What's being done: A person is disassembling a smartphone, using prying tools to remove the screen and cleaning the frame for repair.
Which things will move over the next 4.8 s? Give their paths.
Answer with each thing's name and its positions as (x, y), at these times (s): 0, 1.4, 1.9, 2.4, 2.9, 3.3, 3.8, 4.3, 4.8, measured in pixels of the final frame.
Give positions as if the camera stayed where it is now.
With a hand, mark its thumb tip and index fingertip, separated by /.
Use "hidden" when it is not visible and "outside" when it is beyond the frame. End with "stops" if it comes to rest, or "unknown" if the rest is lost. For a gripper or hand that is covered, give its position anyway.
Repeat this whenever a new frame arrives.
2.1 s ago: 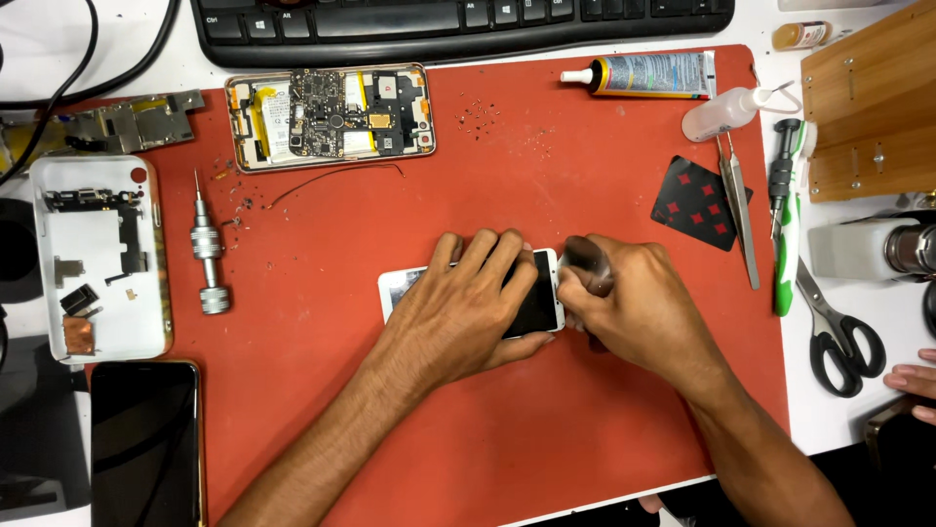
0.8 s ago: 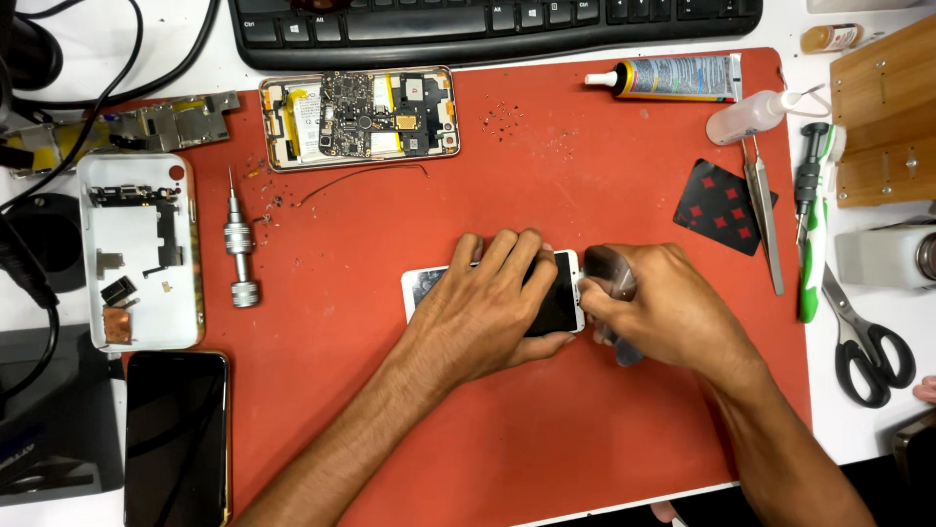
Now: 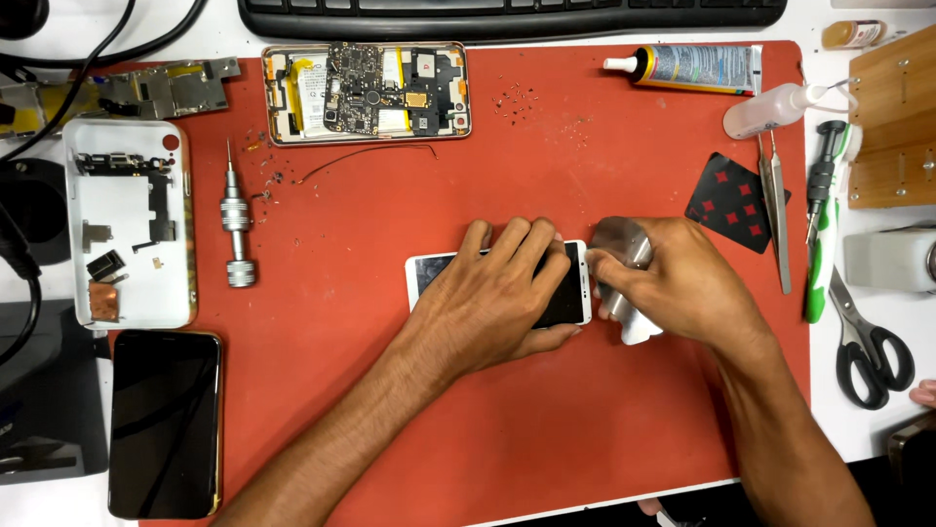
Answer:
thin flat metal pry tool: (623, 275) (627, 329) (625, 326) (627, 307) (627, 292) (628, 288) (628, 272) (629, 272) (629, 285)
right hand: (597, 260)/(601, 278) (596, 322)/(610, 358) (594, 314)/(611, 355) (592, 288)/(609, 336) (591, 265)/(614, 316) (585, 252)/(610, 297) (586, 233)/(609, 289) (595, 255)/(596, 266) (593, 272)/(604, 291)

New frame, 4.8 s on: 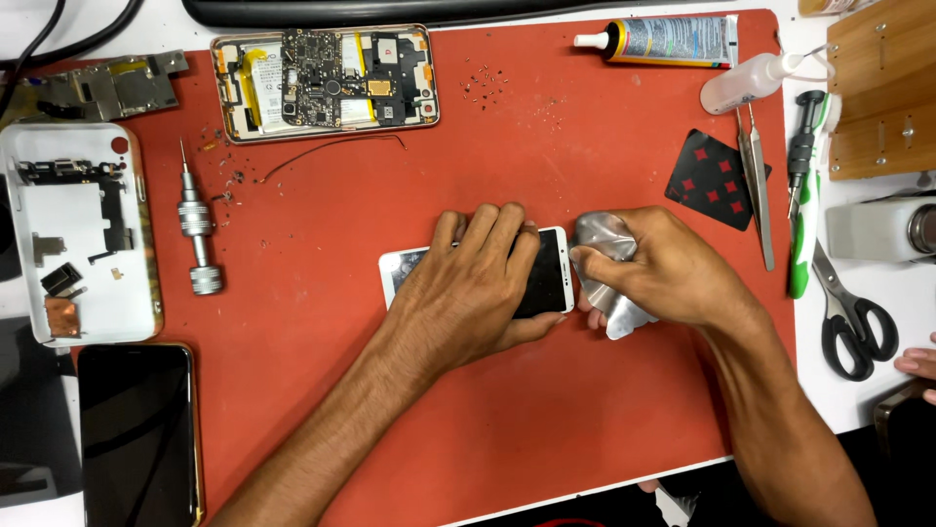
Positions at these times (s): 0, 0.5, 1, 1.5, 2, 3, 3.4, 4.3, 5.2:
left hand: (559, 306)/(517, 246) (556, 314)/(524, 239) (560, 312)/(522, 242) (561, 310)/(518, 244) (558, 309)/(522, 240) (562, 319)/(524, 237) (557, 323)/(526, 244) (556, 324)/(525, 246) (560, 324)/(545, 248)
right hand: (573, 257)/(584, 276) (567, 240)/(583, 266) (564, 235)/(580, 258) (569, 269)/(591, 298) (566, 252)/(582, 290) (574, 249)/(576, 256) (572, 239)/(577, 255) (575, 236)/(582, 252) (591, 246)/(589, 259)

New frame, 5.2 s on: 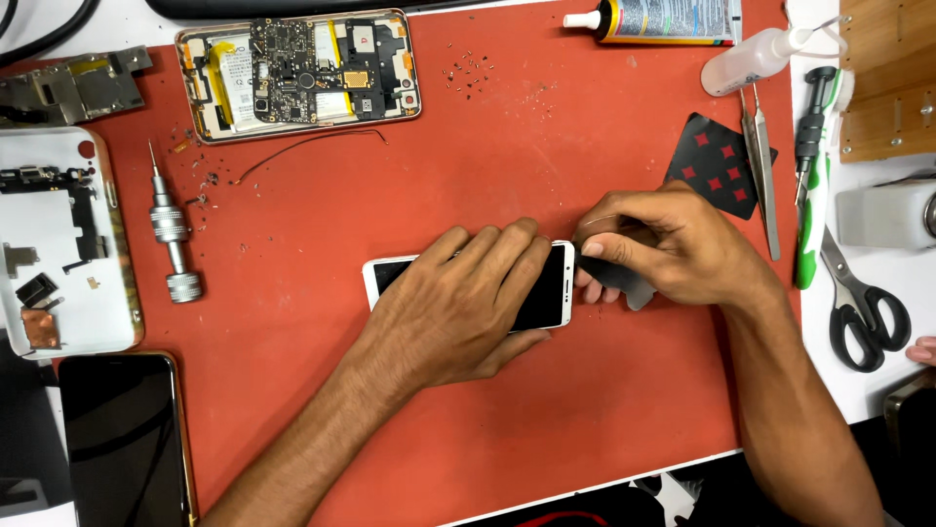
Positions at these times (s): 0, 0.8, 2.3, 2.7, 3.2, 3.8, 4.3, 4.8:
white smartphone: (469, 291) (472, 292) (471, 286) (472, 279) (476, 280) (476, 282) (481, 283) (475, 267)
thin flat metal pry tool: (614, 268) (627, 289) (620, 296) (637, 270) (635, 285) (625, 291) (613, 314) (618, 276)
left hand: (553, 324)/(536, 246) (543, 304)/(557, 282) (547, 295)/(556, 278) (533, 303)/(550, 269) (542, 300)/(550, 281) (545, 303)/(545, 293) (542, 320)/(546, 303) (546, 298)/(543, 269)
right hand: (583, 242)/(582, 256) (599, 267)/(608, 277) (600, 277)/(603, 279) (592, 264)/(617, 258) (596, 275)/(619, 275) (600, 276)/(615, 277) (621, 277)/(618, 288) (587, 272)/(610, 268)

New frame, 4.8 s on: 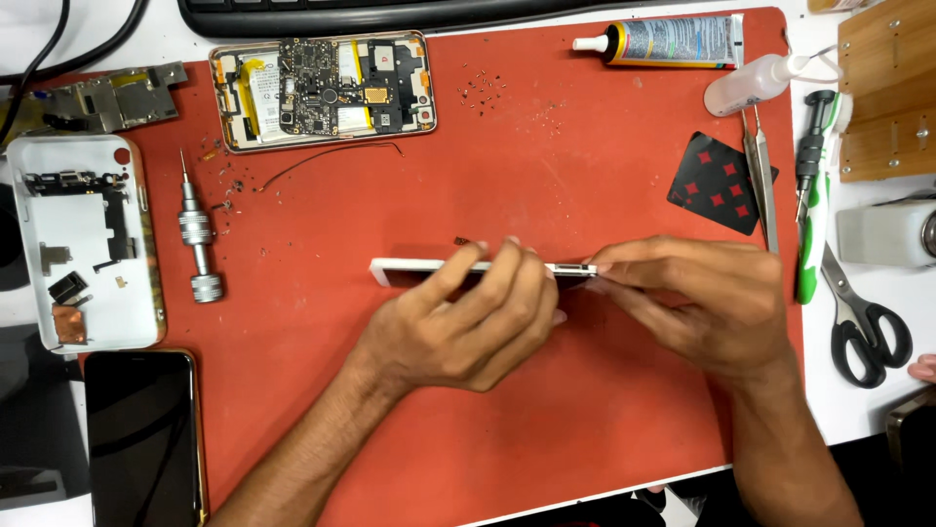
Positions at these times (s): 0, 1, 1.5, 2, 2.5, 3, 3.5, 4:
white smartphone: (484, 275) (496, 245) (516, 252) (520, 254) (524, 256) (524, 257) (528, 264) (534, 270)
thin flat metal pry tool: (620, 287) (643, 259) (663, 268) (622, 303) (619, 301) (621, 299) (615, 294) (635, 291)
left hand: (551, 306)/(548, 278) (509, 254)/(508, 203) (515, 256)/(519, 244) (499, 245)/(522, 250) (484, 249)/(526, 255) (480, 249)/(526, 255) (492, 265)/(536, 263) (496, 269)/(547, 274)
right hand: (590, 282)/(613, 279) (596, 258)/(615, 260) (631, 251)/(644, 254) (630, 269)/(625, 272) (625, 270)/(622, 273) (628, 263)/(626, 270) (624, 257)/(622, 263) (611, 275)/(626, 264)

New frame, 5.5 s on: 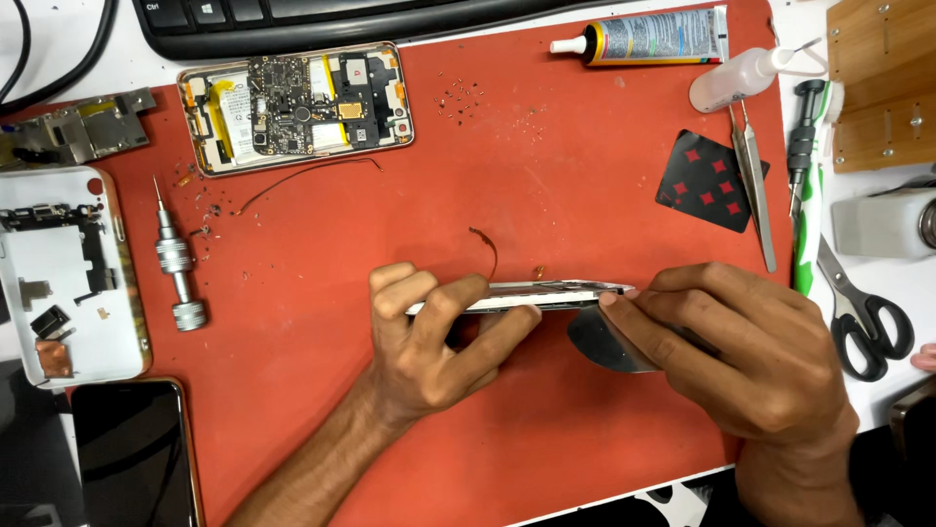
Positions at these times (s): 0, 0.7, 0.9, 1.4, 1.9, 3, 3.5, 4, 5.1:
white smartphone: (521, 297) (515, 287) (518, 286) (526, 293) (525, 296) (520, 290) (515, 283) (512, 275) (506, 269)
thin flat metal pry tool: (616, 340) (622, 305) (628, 299) (628, 304) (635, 308) (671, 285) (663, 290) (661, 290) (652, 288)
left hand: (501, 296)/(531, 311) (491, 286)/(536, 289) (484, 286)/(534, 290) (508, 299)/(543, 300) (528, 294)/(540, 306) (485, 293)/(530, 302) (462, 281)/(522, 293) (474, 272)/(512, 284) (499, 261)/(500, 275)
right hand: (627, 293)/(619, 304) (638, 263)/(616, 269) (655, 255)/(647, 288) (651, 265)/(617, 283) (684, 271)/(618, 284) (671, 271)/(682, 255) (671, 266)/(668, 262) (680, 257)/(659, 259) (666, 265)/(646, 270)

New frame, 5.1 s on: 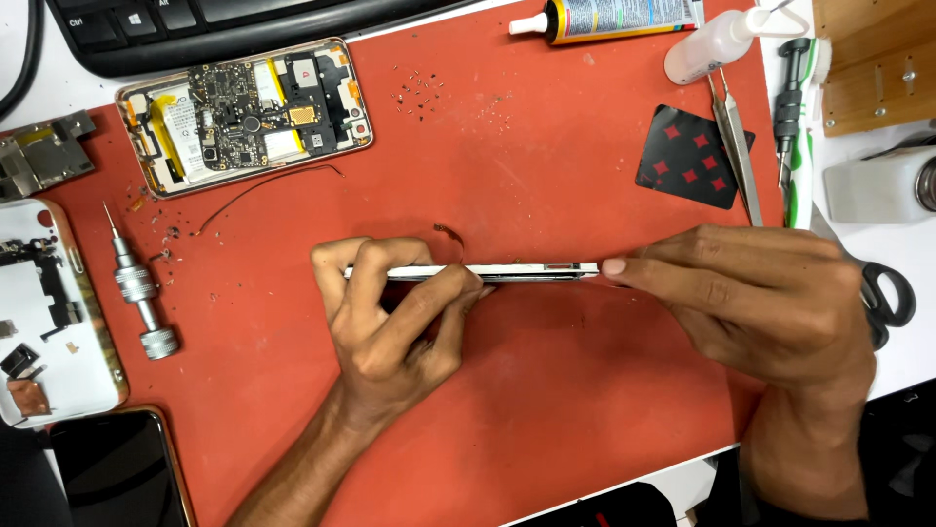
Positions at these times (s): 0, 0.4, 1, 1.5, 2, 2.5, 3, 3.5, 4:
white smartphone: (475, 272) (474, 272) (478, 273) (490, 287) (489, 286) (482, 284) (478, 262) (475, 253) (482, 253)
thin flat metal pry tool: (626, 284) (630, 290) (623, 284) (635, 285) (625, 267) (602, 293) (630, 230) (606, 233) (610, 244)
left hand: (467, 264)/(469, 280) (464, 266)/(469, 281) (460, 267)/(481, 278) (444, 293)/(499, 290) (436, 291)/(495, 292) (426, 287)/(483, 293) (486, 269)/(474, 239) (508, 294)/(468, 198) (511, 299)/(467, 197)
right hand: (639, 258)/(619, 265) (681, 249)/(634, 280) (637, 266)/(595, 279) (632, 260)/(577, 276) (654, 249)/(602, 248) (629, 281)/(634, 287) (592, 245)/(611, 217) (584, 252)/(585, 211) (589, 263)/(593, 228)

